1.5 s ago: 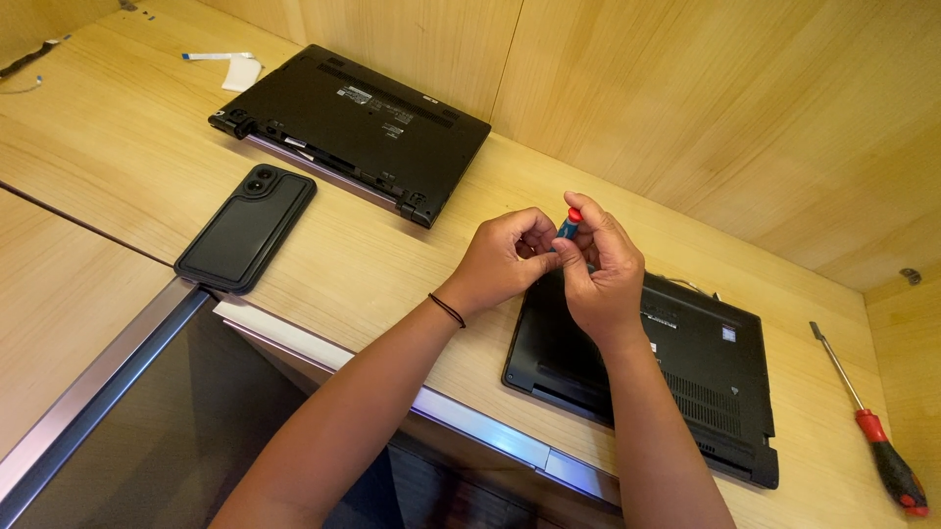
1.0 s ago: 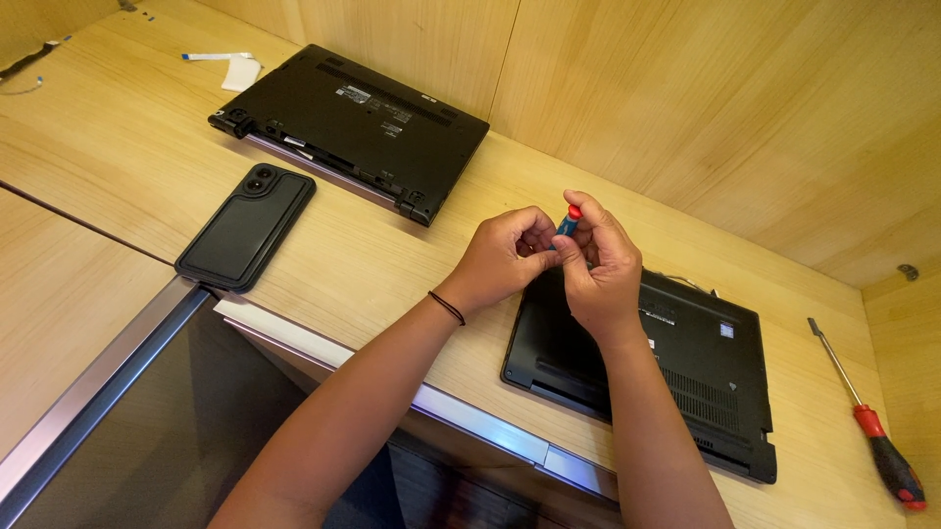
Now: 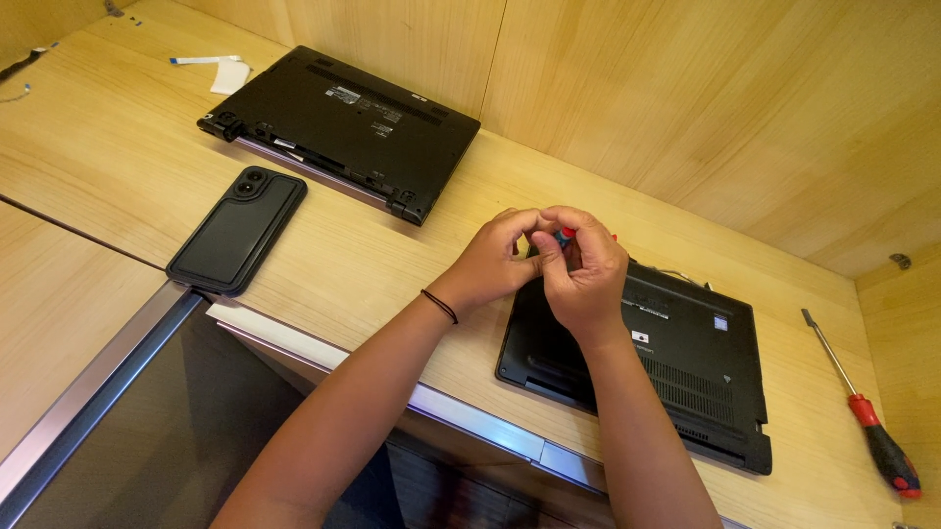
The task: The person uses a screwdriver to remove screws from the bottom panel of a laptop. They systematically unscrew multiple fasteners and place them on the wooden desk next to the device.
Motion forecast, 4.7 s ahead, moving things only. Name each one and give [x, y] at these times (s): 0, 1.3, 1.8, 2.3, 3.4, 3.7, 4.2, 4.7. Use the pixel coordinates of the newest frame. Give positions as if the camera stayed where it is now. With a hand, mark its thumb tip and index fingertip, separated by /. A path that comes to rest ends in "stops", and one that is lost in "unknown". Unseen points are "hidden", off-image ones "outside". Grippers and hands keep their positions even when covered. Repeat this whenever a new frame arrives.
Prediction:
blue precision screwdriver with red cap: [559, 241] [554, 229] [565, 238] [563, 239] [559, 232] [560, 231] [585, 230] [600, 235]
left hand: [562, 259]/[553, 242] [555, 260]/[541, 236] [525, 241]/[527, 236] [520, 277]/[523, 274] [521, 279]/[521, 276] [521, 279]/[522, 274] [532, 282]/[526, 279] [535, 277]/[526, 274]
right hand: [540, 230]/[543, 215] [543, 232]/[547, 199] [570, 223]/[580, 191] [567, 227]/[576, 194] [547, 239]/[568, 193] [548, 239]/[567, 193] [570, 235]/[602, 187] [592, 234]/[636, 187]

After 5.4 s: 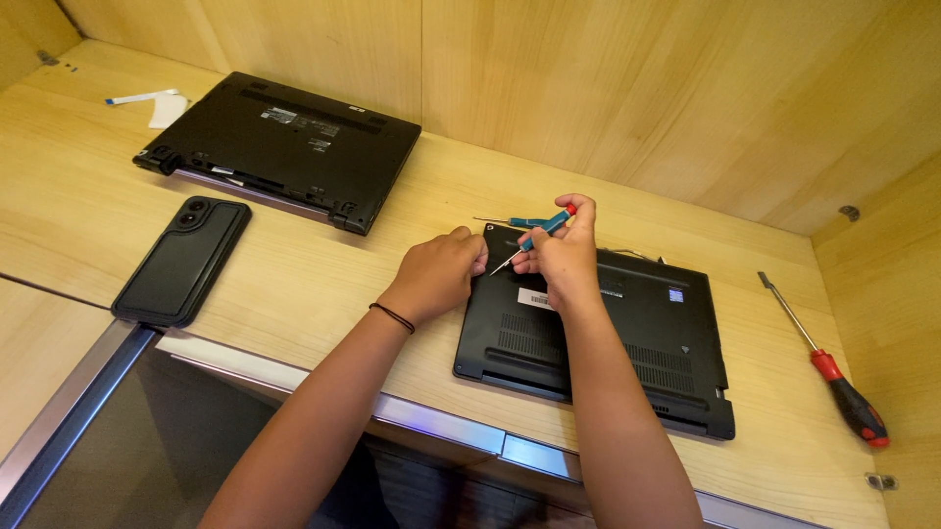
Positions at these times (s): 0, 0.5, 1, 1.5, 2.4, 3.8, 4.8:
blue precision screwdriver with red cap: [537, 238] [529, 243] [527, 243] [569, 215] [553, 198] stops
blue precision screwdriver with red cap: [522, 222] [522, 222] [522, 222] [522, 222] [517, 215] [541, 269] [527, 282]
left hand: [482, 267]/[473, 270] [481, 267]/[472, 271] [475, 271]/[475, 272] [479, 268]/[484, 273] [476, 284]/[469, 283] [480, 274]/[477, 272] [478, 284]/[474, 284]
right hand: [539, 231]/[562, 201] [533, 244]/[555, 215] [533, 246]/[556, 215] [583, 216]/[577, 203] [537, 218]/[541, 218] [561, 271]/[546, 269] [544, 280]/[536, 275]

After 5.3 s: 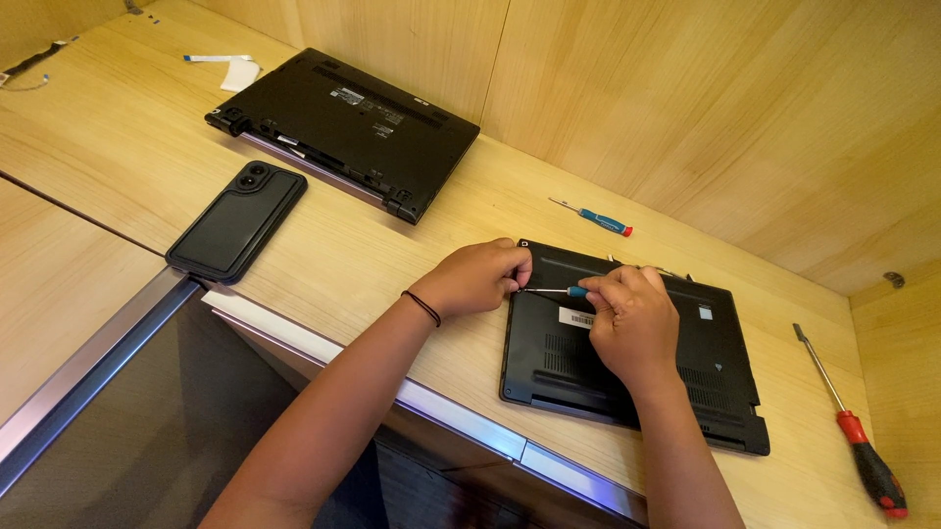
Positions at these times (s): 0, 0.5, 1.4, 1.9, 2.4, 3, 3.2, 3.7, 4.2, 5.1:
blue precision screwdriver with red cap: [573, 292] [568, 295] [574, 288] [572, 287] [568, 290] [574, 287] [574, 289] [572, 292] [612, 265] [546, 215]
left hand: [513, 288]/[516, 287] [514, 291]/[516, 286] [513, 289]/[516, 287] [513, 289]/[518, 282] [512, 292]/[517, 284] [519, 288]/[517, 283] [520, 287]/[518, 285] [519, 286]/[518, 285] [515, 292]/[516, 292] [509, 250]/[506, 249]
right hand: [586, 291]/[582, 287] [580, 295]/[579, 296] [585, 291]/[584, 292] [584, 290]/[582, 289] [582, 292]/[578, 294] [591, 292]/[587, 290] [590, 292]/[585, 291] [581, 292]/[577, 291] [627, 284]/[625, 268] [600, 222]/[609, 217]

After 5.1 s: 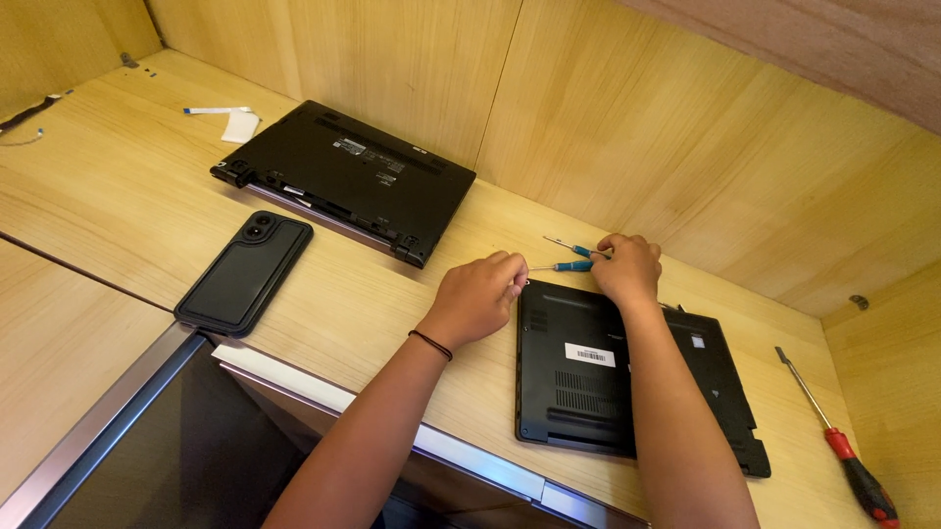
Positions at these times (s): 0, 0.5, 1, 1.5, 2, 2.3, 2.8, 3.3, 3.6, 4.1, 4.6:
blue precision screwdriver with red cap: [582, 251] [587, 256] [621, 234] [566, 290] [567, 293] [569, 293] [569, 293] [569, 293] [565, 293] [551, 284] [547, 279]
left hand: [519, 291]/[515, 290] [512, 277]/[516, 279] [513, 285]/[516, 283] [533, 296]/[535, 294] [538, 300]/[541, 300] [541, 300]/[544, 300] [542, 300]/[546, 302] [543, 304]/[550, 305] [544, 301]/[550, 303] [559, 309]/[558, 294] [544, 302]/[542, 302]
right hand: [594, 257]/[602, 252] [605, 260]/[604, 259] [639, 220]/[639, 220] [573, 276]/[578, 264] [572, 280]/[575, 268] [574, 280]/[577, 269] [574, 282]/[577, 269] [575, 281]/[578, 269] [567, 284]/[569, 266] [536, 285]/[543, 249] [537, 282]/[542, 249]

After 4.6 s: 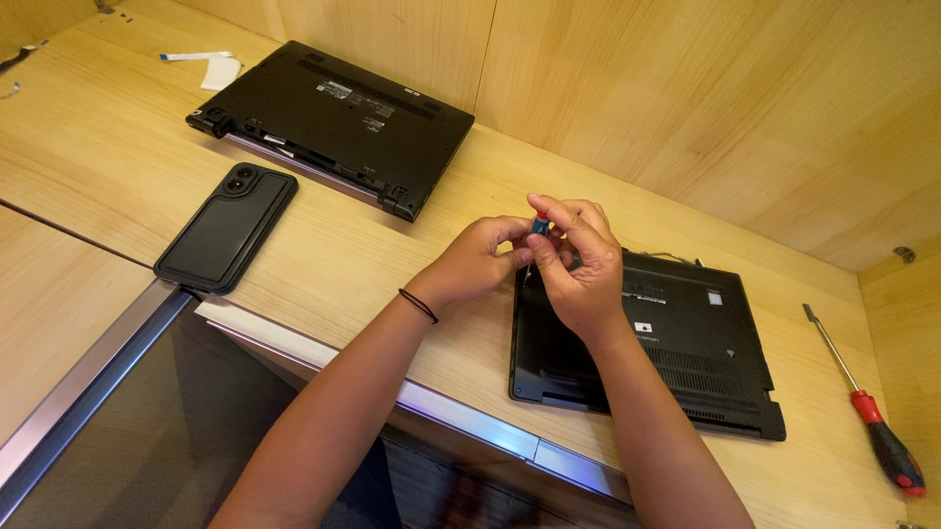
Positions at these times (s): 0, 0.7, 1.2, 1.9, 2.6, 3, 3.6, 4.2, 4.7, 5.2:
blue precision screwdriver with red cap: [538, 229] [534, 239] [560, 240] [811, 277] [795, 408] [833, 393] [835, 376] [823, 386] [845, 374] hidden
left hand: [541, 257]/[539, 257] [555, 274]/[525, 255] [525, 263]/[528, 262] [510, 282]/[518, 286] [504, 282]/[496, 284] [512, 284]/[508, 284] [508, 279]/[521, 271] [775, 378]/[791, 371] [789, 388]/[778, 371] [816, 391]/[808, 365]
right hand: [530, 234]/[534, 196] [531, 239]/[545, 203] [567, 228]/[592, 202] [849, 268]/[883, 253] [823, 391]/[824, 363] [864, 389]/[905, 367] [850, 368]/[872, 341] [844, 361]/[843, 383] [817, 367]/[835, 368] [825, 350]/[834, 359]

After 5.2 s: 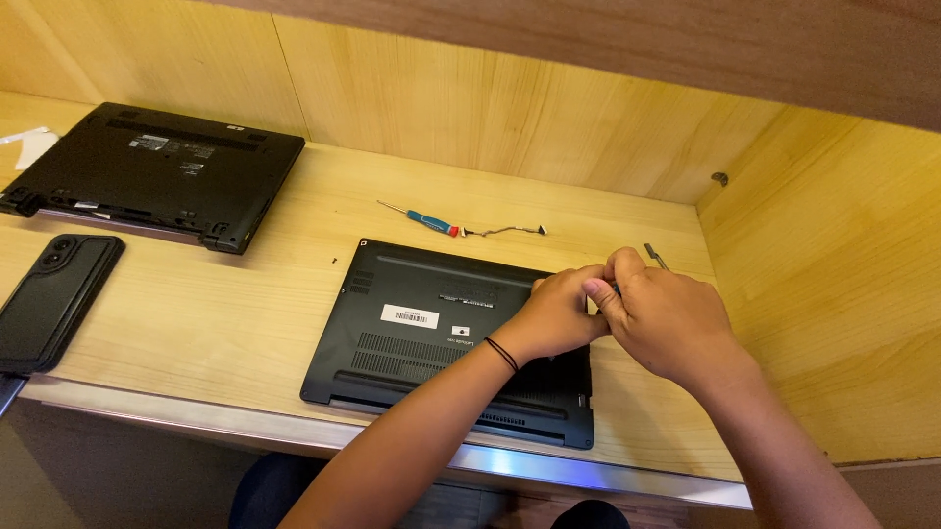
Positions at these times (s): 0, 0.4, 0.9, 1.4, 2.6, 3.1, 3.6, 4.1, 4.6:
blue precision screwdriver with red cap: hidden hidden hidden hidden hidden hidden hidden [656, 316] [650, 348]
left hand: [622, 319]/[616, 298] [614, 319]/[611, 299] [617, 321]/[622, 305] [603, 307]/[609, 315] [606, 316]/[609, 296] [610, 332]/[604, 301] [608, 316]/[609, 307] [581, 336]/[583, 332] [586, 341]/[588, 320]
right hand: [598, 282]/[621, 287] [598, 277]/[621, 286] [602, 281]/[625, 261] [601, 276]/[627, 255] [597, 285]/[620, 257] [610, 290]/[604, 268] [620, 281]/[609, 261] [687, 296]/[667, 290] [692, 344]/[667, 338]

